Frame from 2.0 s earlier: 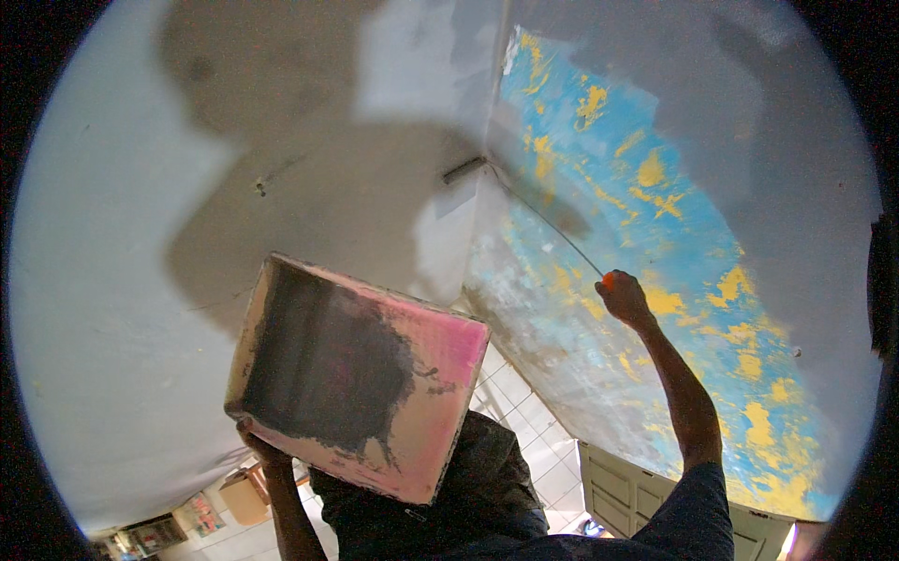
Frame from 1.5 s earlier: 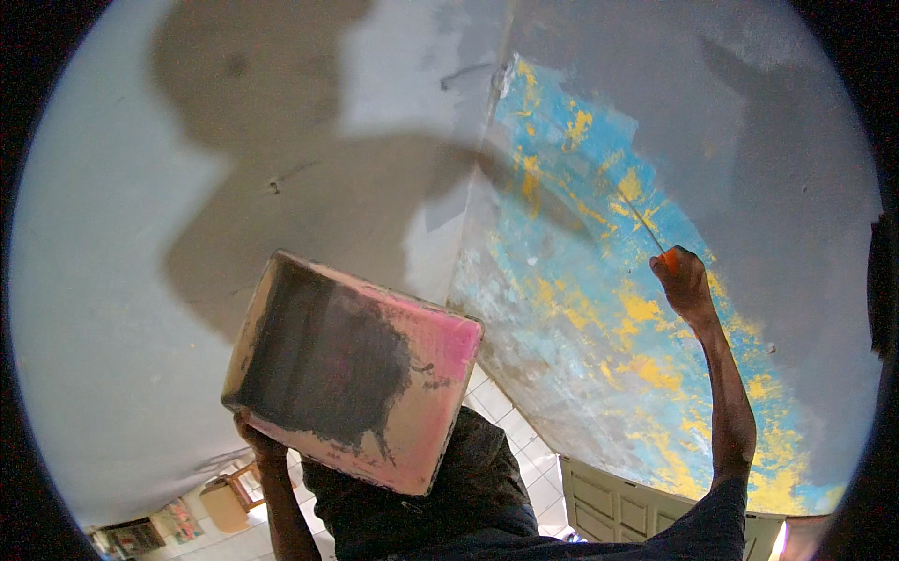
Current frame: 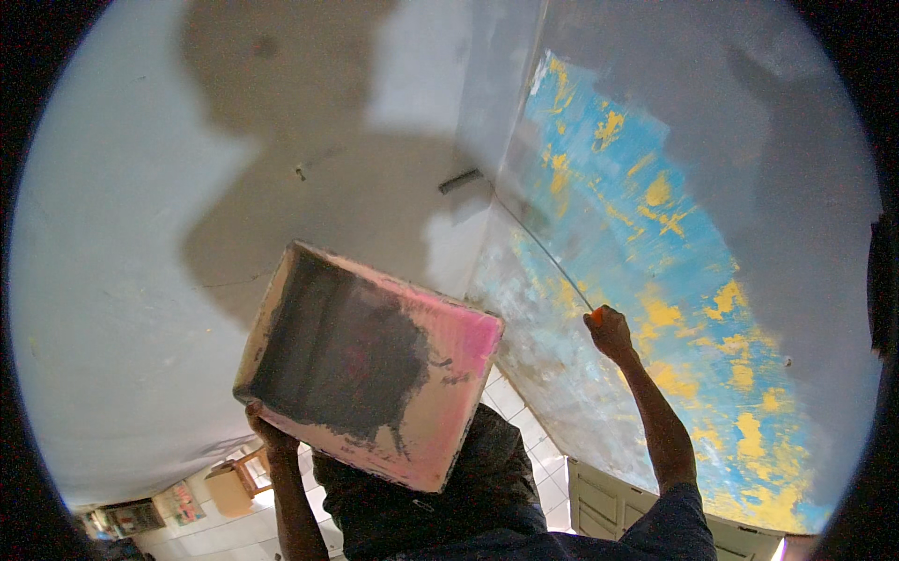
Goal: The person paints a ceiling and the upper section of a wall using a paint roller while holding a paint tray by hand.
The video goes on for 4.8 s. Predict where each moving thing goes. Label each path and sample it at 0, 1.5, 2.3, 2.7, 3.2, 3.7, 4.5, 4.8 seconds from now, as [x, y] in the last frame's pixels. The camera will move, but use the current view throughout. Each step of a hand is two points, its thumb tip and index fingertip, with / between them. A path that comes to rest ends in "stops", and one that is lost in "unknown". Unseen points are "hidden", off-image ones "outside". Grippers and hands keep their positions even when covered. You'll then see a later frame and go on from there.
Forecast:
long paint roller with orange handle: [534, 240] [553, 153] [521, 240] [544, 188] [543, 204] [571, 150] [524, 268] [507, 296]
right hand: [587, 317]/[596, 320] [577, 266]/[586, 274] [553, 328]/[563, 332] [581, 300]/[588, 309] [576, 298]/[582, 306] [594, 266]/[601, 280] [558, 332]/[568, 337] [542, 353]/[554, 352]

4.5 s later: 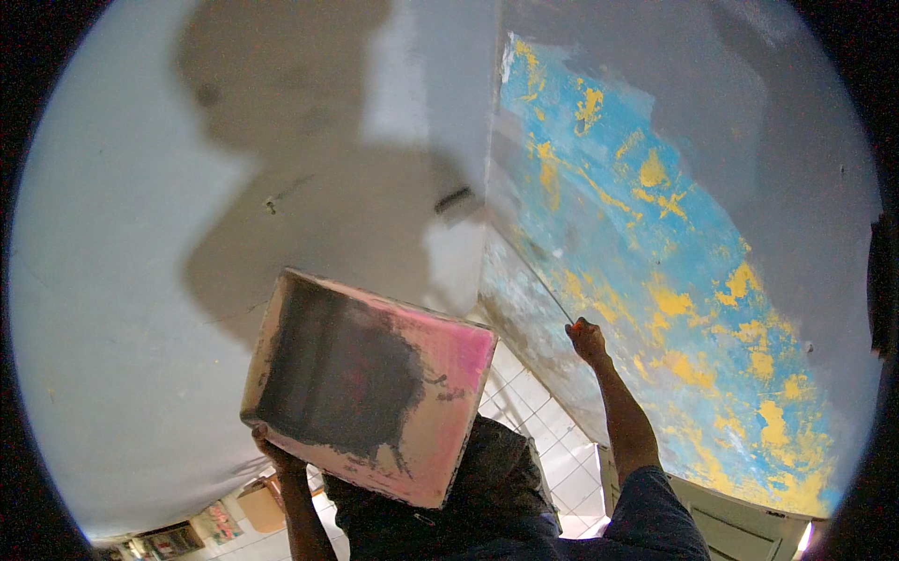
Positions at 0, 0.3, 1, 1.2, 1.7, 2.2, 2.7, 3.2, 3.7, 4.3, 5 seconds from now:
pink paint tray: [368, 387] [367, 390] [368, 388] [371, 385] [376, 382] [369, 381] [365, 383] [360, 385] [356, 391] [348, 398] [354, 393]
long paint roller with orange handle: [525, 264] [511, 294] [517, 264] [515, 269] [530, 235] [544, 164] [481, 294] [529, 273] [481, 365] [529, 384] [546, 378]
right hand: [567, 327]/[578, 331] [552, 349]/[565, 347] [564, 327]/[575, 327] [560, 329]/[570, 331] [596, 312]/[608, 316] [602, 311]/[615, 323] [529, 370]/[543, 374] [607, 389]/[615, 397] [625, 432]/[638, 429] [687, 442]/[696, 439] [702, 447]/[716, 438]

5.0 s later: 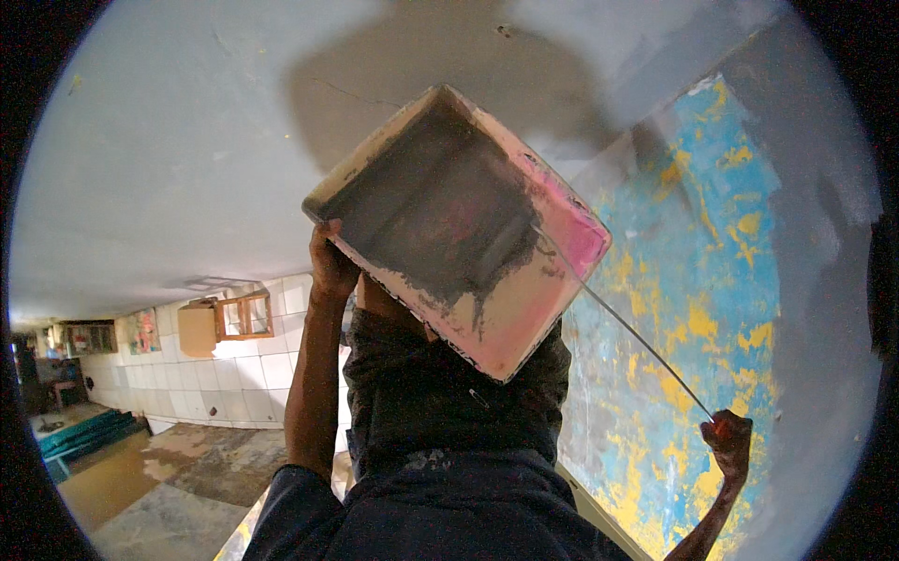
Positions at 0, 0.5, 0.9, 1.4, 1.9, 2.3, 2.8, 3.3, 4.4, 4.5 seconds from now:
pink paint tray: [461, 229] [458, 230] [458, 230] [460, 231] [457, 229] [454, 229] [427, 240] [390, 262] [421, 253] [418, 253]
long paint roller with orange handle: [611, 313] [574, 294] [558, 261] [561, 284] [566, 297] [570, 309] [631, 245] [584, 233] [618, 180] [608, 179]
left hand: [325, 217]/[351, 198] [326, 217]/[351, 198] [331, 221]/[353, 200] [332, 222]/[353, 203] [327, 218]/[352, 197] [316, 232]/[339, 203] [295, 261]/[310, 230] [274, 306]/[259, 290] [291, 287]/[302, 253] [288, 288]/[301, 254]
right hand: [703, 428]/[713, 427] [668, 403]/[677, 403] [658, 370]/[668, 376] [663, 384]/[672, 389] [657, 402]/[668, 403] [662, 417]/[676, 416] [647, 388]/[653, 394] [600, 318]/[608, 324] [608, 284]/[610, 296] [595, 282]/[597, 293]

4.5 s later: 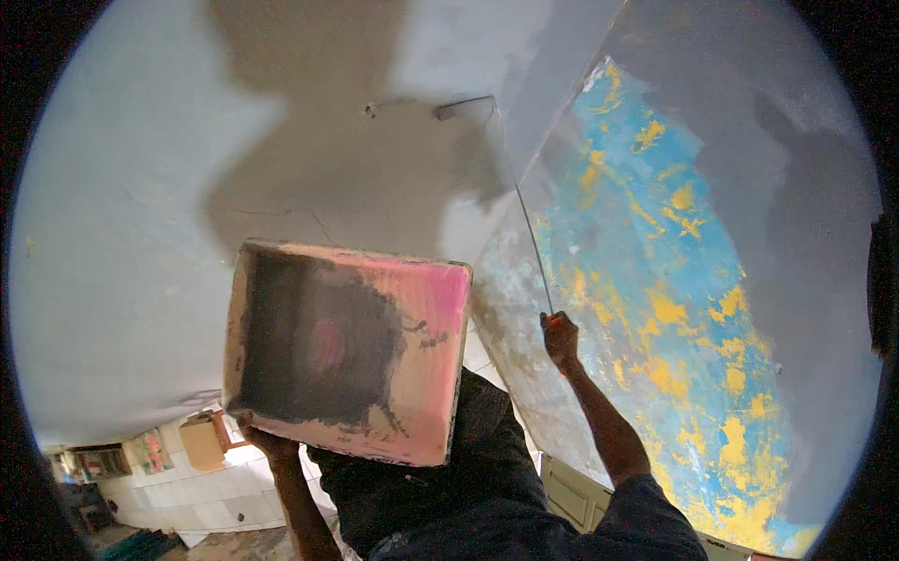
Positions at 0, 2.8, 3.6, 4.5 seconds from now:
long paint roller with orange handle: [524, 208] [510, 237] [540, 232] [529, 224]
right hand: [542, 316]/[548, 325] [535, 330]/[544, 337] [571, 318]/[582, 329] [546, 321]/[553, 330]

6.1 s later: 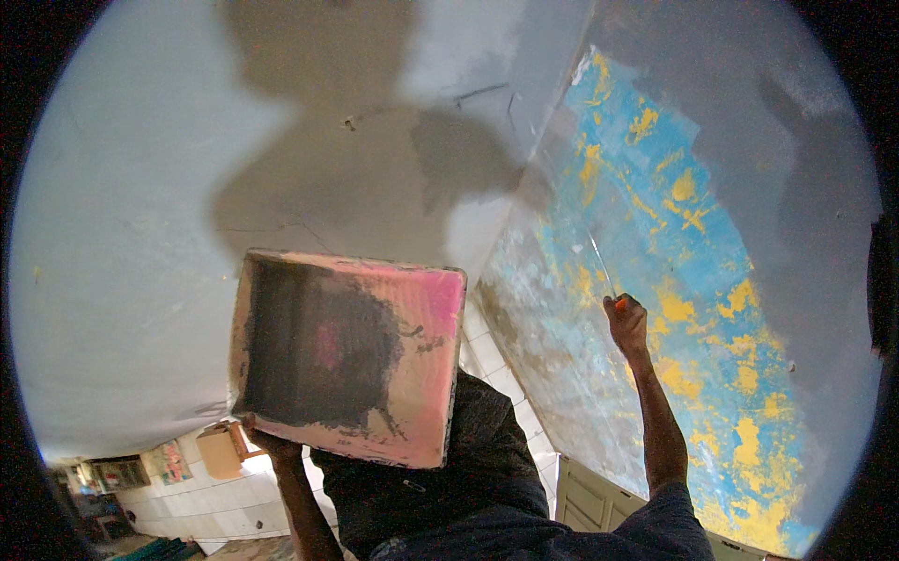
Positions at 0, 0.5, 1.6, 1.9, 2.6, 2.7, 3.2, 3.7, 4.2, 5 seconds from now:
long paint roller with orange handle: [569, 189] [553, 229] [478, 267] [479, 254] [454, 244] [449, 233] [463, 286] [479, 279] [484, 250] [482, 195]
left hand: [247, 414]/[257, 387] [251, 418]/[258, 393] [249, 437]/[248, 415] [249, 426]/[249, 406] [248, 426]/[249, 407] [248, 425]/[248, 408] [247, 429]/[251, 405] [250, 425]/[250, 399] [251, 421]/[252, 393] [255, 418]/[254, 395]
right hand: [609, 299]/[619, 312] [577, 314]/[586, 322] [503, 350]/[512, 359] [512, 354]/[518, 363] [481, 346]/[489, 353] [476, 339]/[483, 346] [489, 364]/[499, 371] [502, 361]/[510, 367] [514, 355]/[521, 363] [500, 313]/[509, 323]

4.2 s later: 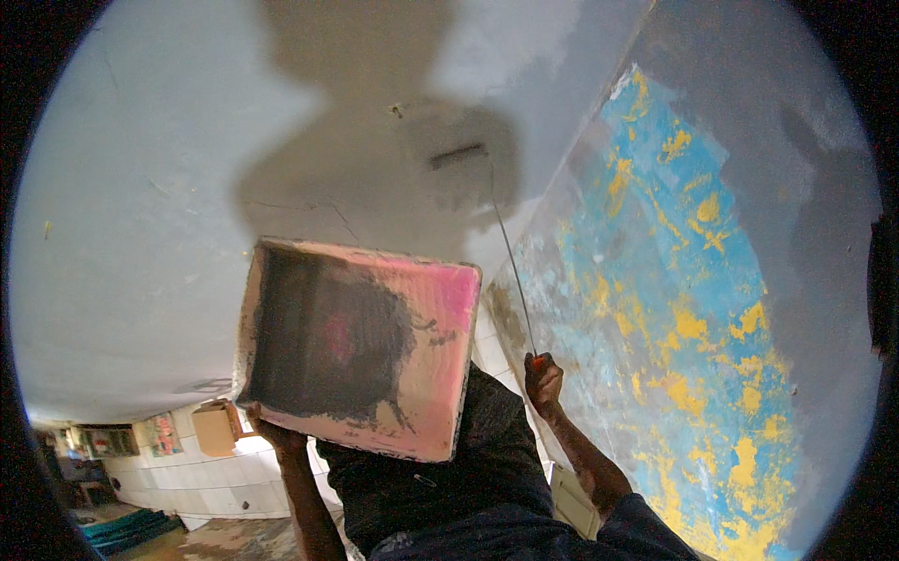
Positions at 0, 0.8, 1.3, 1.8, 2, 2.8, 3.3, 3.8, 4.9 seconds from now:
pink paint tray: [358, 348] [363, 343] [361, 341] [369, 335] [369, 334] [361, 339] [360, 340] [360, 338] [371, 325]
long paint roller with orange handle: [508, 250] [513, 194] [502, 205] [504, 182] [499, 167] [489, 139] [515, 198] [513, 96] [480, 300]
left hand: [257, 401]/[259, 372] [261, 398]/[261, 374] [254, 403]/[259, 373] [260, 399]/[269, 375] [257, 403]/[266, 378] [259, 395]/[267, 369] [257, 400]/[266, 367] [259, 399]/[268, 367] [265, 361]/[278, 336]
right hand: [529, 357]/[534, 366] [520, 314]/[527, 325] [510, 326]/[517, 337] [510, 312]/[518, 324] [503, 306]/[511, 317] [500, 284]/[509, 296] [519, 327]/[526, 340] [516, 253]/[523, 270] [623, 380]/[642, 381]

